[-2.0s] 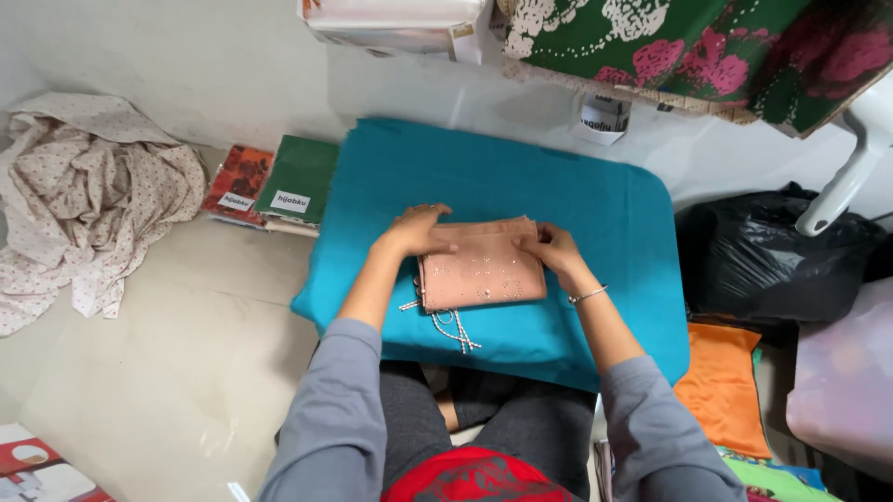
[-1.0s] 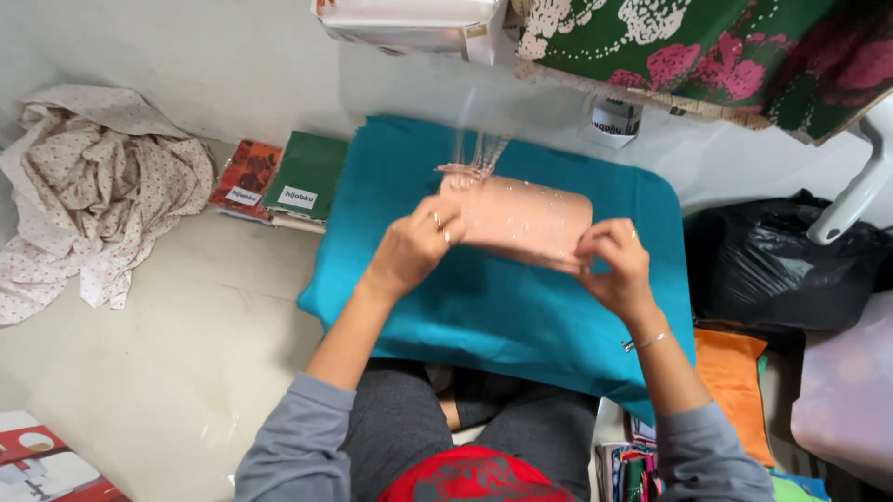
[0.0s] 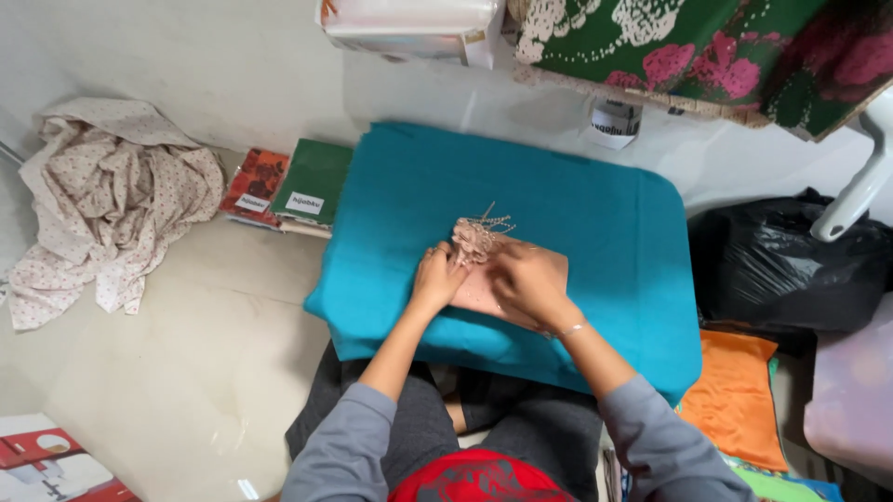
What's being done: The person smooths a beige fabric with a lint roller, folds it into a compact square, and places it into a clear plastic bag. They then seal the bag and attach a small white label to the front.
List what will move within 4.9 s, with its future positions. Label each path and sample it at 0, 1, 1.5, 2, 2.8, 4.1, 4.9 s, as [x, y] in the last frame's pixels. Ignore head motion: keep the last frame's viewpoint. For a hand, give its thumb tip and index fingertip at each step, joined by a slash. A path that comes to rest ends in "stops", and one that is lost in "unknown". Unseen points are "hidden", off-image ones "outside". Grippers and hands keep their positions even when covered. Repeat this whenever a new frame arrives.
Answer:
peach-beige beaded fabric: [505, 276] [533, 266] [531, 278] [533, 277] [544, 281] [508, 314] [508, 329]
left hand: [467, 268]/[454, 255] [521, 229]/[513, 222] [532, 239]/[531, 226] [522, 237]/[533, 236] [563, 271]/[562, 241] [480, 386]/[485, 383] [480, 401]/[485, 396]
right hand: [495, 280]/[497, 270] [566, 264]/[561, 207] [568, 262]/[556, 240] [577, 252]/[571, 223] [581, 249]/[571, 238] [579, 384]/[576, 373] [539, 264]/[535, 257]

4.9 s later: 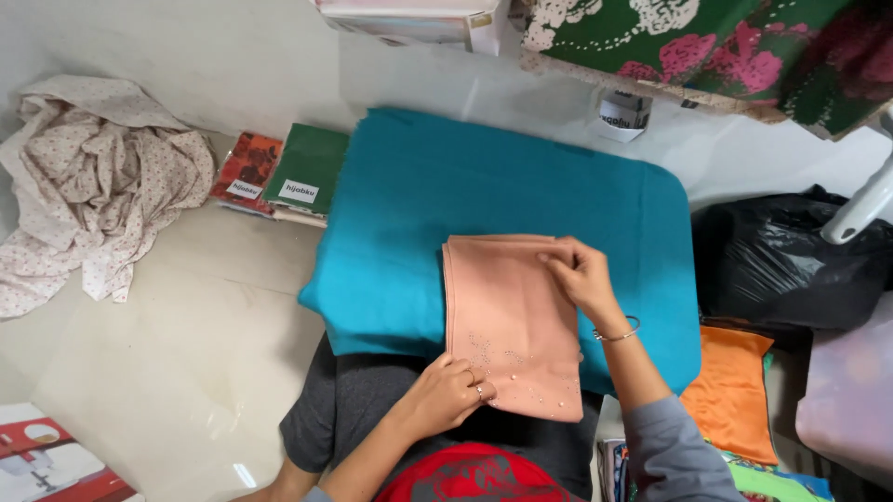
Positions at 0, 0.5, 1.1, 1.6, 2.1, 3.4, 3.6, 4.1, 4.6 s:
peach-beige beaded fabric: [512, 325] [513, 311] [509, 290] [506, 272] [508, 271] [538, 267] stops
left hand: [483, 397]/[488, 392] [492, 374]/[498, 364] [482, 284]/[492, 279] [469, 271]/[447, 257] [514, 291]/[509, 254] [550, 232]/[563, 225] [511, 279]/[533, 251] [535, 271]/[528, 251] [498, 310]/[500, 271]
right hand: [545, 260]/[541, 253] [555, 333]/[547, 293] [560, 318]/[559, 320] [545, 265]/[559, 267] [569, 277]/[577, 266] [586, 257]/[603, 238] [578, 264]/[587, 250] [593, 261]/[585, 249] [596, 322]/[580, 311]

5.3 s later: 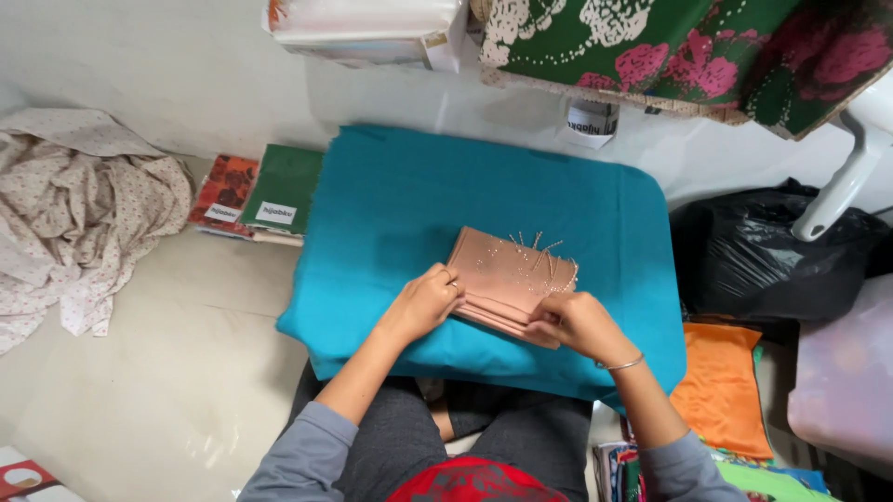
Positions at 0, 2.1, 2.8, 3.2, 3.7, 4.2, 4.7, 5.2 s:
clear plastic bag: hidden hidden [444, 204] [418, 340] [402, 313] [399, 271] [387, 269] [390, 251]
left hand: [463, 303]/[453, 299] outside [442, 310]/[433, 304] [357, 320]/[361, 326] [310, 301]/[308, 306] [471, 331]/[459, 298] [428, 314]/[445, 298] [416, 305]/[439, 280]
right hand: [537, 329]/[539, 322] [528, 325]/[533, 310] [504, 312]/[526, 249] [471, 311]/[460, 259] [500, 283]/[503, 286] [481, 284]/[482, 290] [485, 305]/[475, 300] [534, 245]/[552, 232]

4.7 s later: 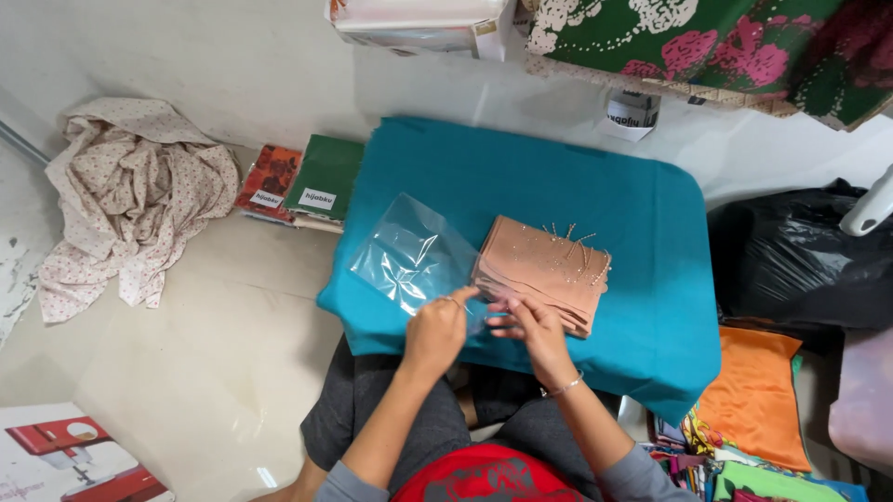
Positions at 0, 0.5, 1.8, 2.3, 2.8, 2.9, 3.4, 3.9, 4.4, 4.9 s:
peach-beige beaded fabric: [541, 275] [540, 273] [557, 260] [552, 330] [544, 333] [537, 331] [514, 305] [504, 292] [499, 297] [505, 299]
clear plastic bag: [420, 261] [423, 244] [425, 242] [465, 241] [462, 238] [459, 241] [457, 254] [434, 238] [425, 238] [432, 234]
left hand: [459, 306]/[476, 292] [446, 299]/[470, 274] [428, 287]/[444, 263] [491, 310]/[502, 267] [504, 296]/[523, 273] [506, 298]/[525, 277] [503, 306]/[525, 290] [463, 305]/[477, 280] [487, 293]/[488, 263] [492, 275]/[493, 248]
right hand: [516, 300]/[505, 295] [565, 244]/[584, 231] [558, 274]/[565, 259] [556, 332]/[570, 330] [535, 333]/[546, 319] [531, 325]/[544, 318] [512, 306]/[521, 301] [480, 337]/[473, 297] [533, 311]/[550, 275] [535, 316]/[540, 282]

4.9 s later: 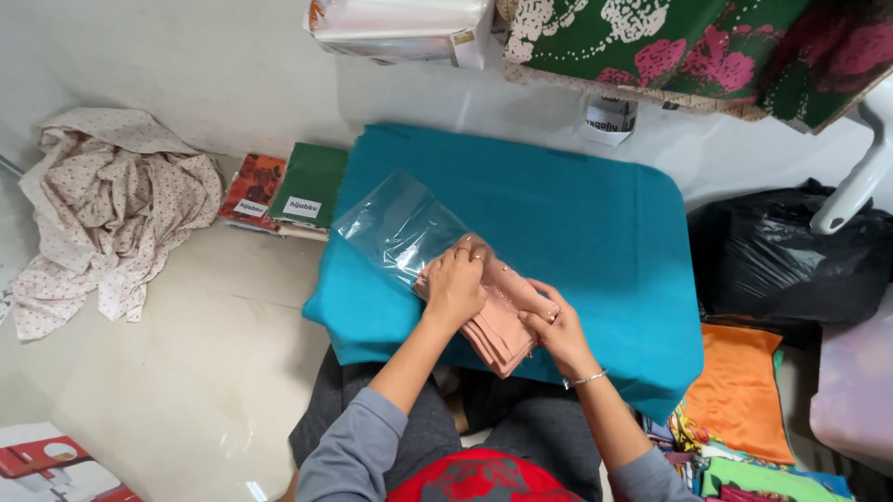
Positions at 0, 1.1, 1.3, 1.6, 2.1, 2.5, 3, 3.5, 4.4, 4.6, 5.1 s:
peach-beige beaded fabric: [491, 303] [516, 279] [522, 279] [508, 287] [496, 265] [488, 260] [473, 236] [457, 225] [444, 220] stops
clear plastic bag: [419, 240] [478, 230] [477, 228] [472, 226] [472, 234] [469, 237] [462, 226] [454, 225] [450, 230] stops
left hand: [479, 279]/[480, 253] [462, 238]/[431, 256] [477, 245]/[466, 247] [477, 253]/[469, 257] [485, 270]/[473, 270] [487, 274]/[476, 276] [477, 263]/[471, 272] [493, 275]/[488, 280] [472, 308]/[481, 311] [464, 315]/[467, 323] [451, 284]/[474, 267]
right hand: [522, 319]/[526, 285] [547, 291]/[557, 265] [563, 299]/[571, 282] [536, 318]/[533, 316] [518, 288]/[525, 285] [510, 289]/[520, 287] [500, 265]/[510, 261] [485, 253]/[495, 251] [481, 240]/[487, 243] [502, 280]/[504, 272] [541, 282]/[518, 268]

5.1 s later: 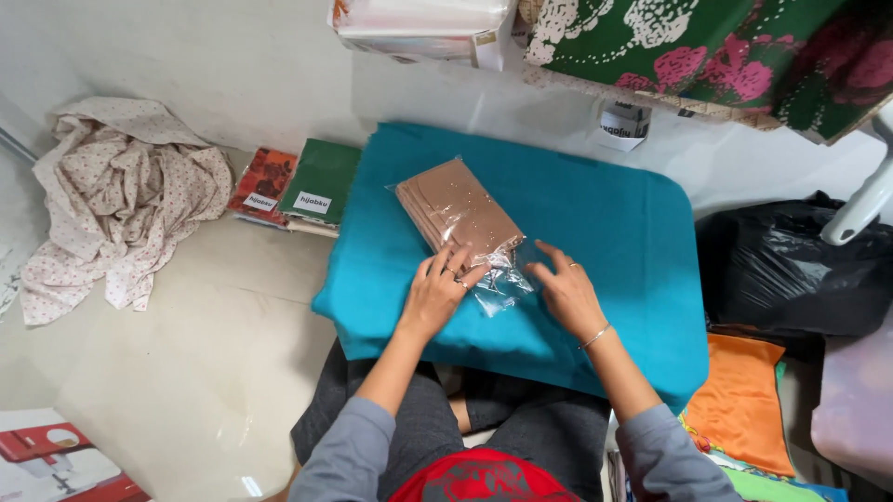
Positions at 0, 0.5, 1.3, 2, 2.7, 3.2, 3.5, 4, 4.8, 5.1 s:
peach-beige beaded fabric: [459, 216] [465, 219] [448, 280] [445, 276] [445, 276] [445, 285] [443, 289] [442, 292] [449, 296] [442, 281]
clear plastic bag: [465, 231] [470, 228] [460, 283] [461, 279] [461, 280] [457, 292] [455, 296] [456, 300] [464, 309] [459, 296]
left hand: [462, 281]/[486, 265] [463, 265]/[460, 267] [550, 316]/[550, 292] [529, 312]/[532, 314] [526, 335]/[519, 331] [528, 358]/[516, 369] [527, 366]/[510, 378] [527, 373]/[513, 384] [524, 395]/[525, 391] [525, 378]/[526, 371]
right hand: [551, 283]/[530, 267] [542, 258]/[541, 260] [593, 287]/[591, 277] [574, 321]/[561, 303] [548, 306]/[559, 294] [516, 338]/[499, 328] [492, 336]/[481, 323] [483, 343]/[475, 323] [465, 350]/[447, 324] [461, 332]/[437, 306]

